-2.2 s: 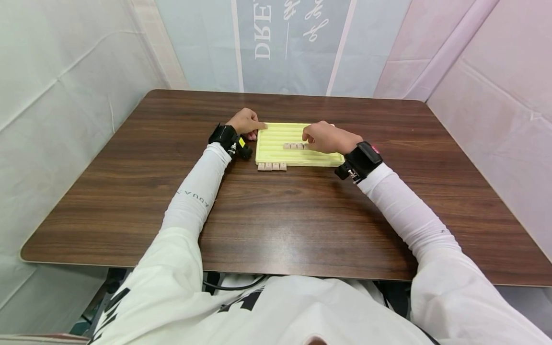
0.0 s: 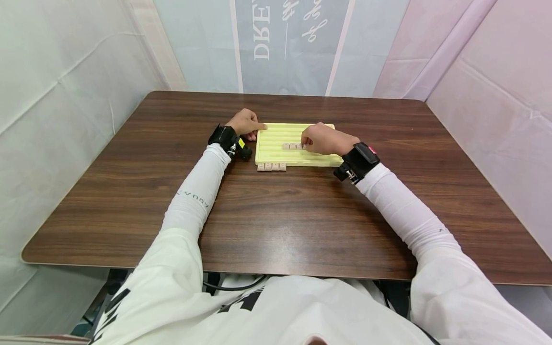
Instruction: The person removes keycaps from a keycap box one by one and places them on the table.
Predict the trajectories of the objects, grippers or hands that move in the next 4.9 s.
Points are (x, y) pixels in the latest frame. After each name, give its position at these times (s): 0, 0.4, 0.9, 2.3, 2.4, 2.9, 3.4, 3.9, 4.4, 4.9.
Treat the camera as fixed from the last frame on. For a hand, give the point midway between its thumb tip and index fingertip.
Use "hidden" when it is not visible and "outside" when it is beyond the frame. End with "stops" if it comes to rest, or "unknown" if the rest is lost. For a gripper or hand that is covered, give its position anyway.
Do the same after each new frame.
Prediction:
beige keycap: (305, 147) (306, 147) (306, 146) (310, 145) (310, 145) (311, 143) (313, 137) stops
right hand: (308, 147) (308, 147) (309, 147) (312, 144) (312, 144) (314, 141) (317, 134) stops

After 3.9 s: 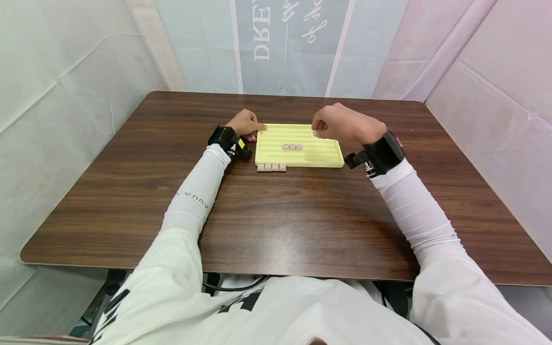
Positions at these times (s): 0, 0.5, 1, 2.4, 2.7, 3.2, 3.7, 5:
beige keycap: (315, 133) (314, 134) (314, 136) (301, 153) (299, 156) (296, 160) (294, 161) (289, 168)
right hand: (319, 131) (318, 131) (318, 134) (304, 153) (303, 156) (305, 160) (300, 162) (297, 162)

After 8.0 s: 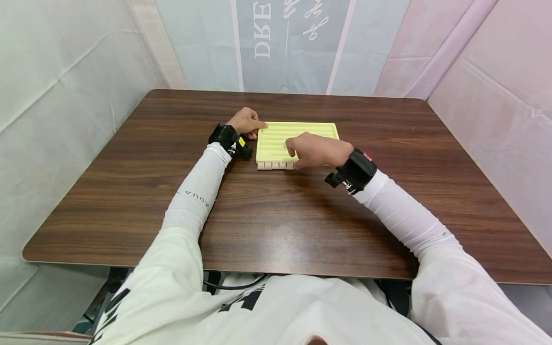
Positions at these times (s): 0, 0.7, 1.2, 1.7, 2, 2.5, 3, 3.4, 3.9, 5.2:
right hand: (298, 162) (306, 148) (313, 137) (317, 131) (317, 129) (316, 128) (316, 129) (313, 130) (311, 129) (305, 140)

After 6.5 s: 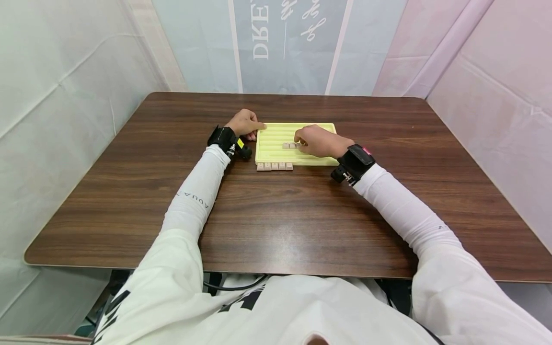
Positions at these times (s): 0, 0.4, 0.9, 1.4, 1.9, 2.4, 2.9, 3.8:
right hand: (300, 145) (301, 146) (303, 147) (303, 146) (303, 146) (302, 146) (303, 146) (307, 136)

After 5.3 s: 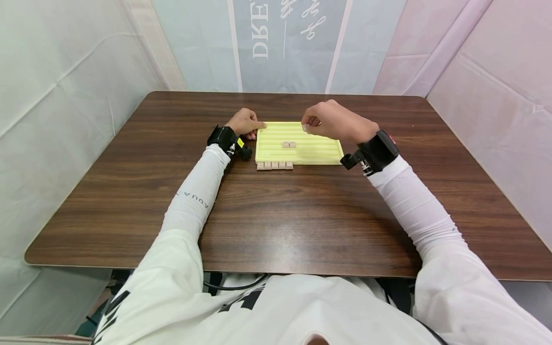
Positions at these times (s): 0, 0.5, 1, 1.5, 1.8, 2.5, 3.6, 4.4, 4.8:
beige keycap: (305, 127) (306, 126) (306, 126) (307, 127) (306, 128) (303, 138) (305, 152) (303, 158) (302, 159)
right hand: (308, 127) (310, 126) (310, 126) (311, 126) (310, 127) (307, 138) (310, 152) (306, 160) (310, 159)

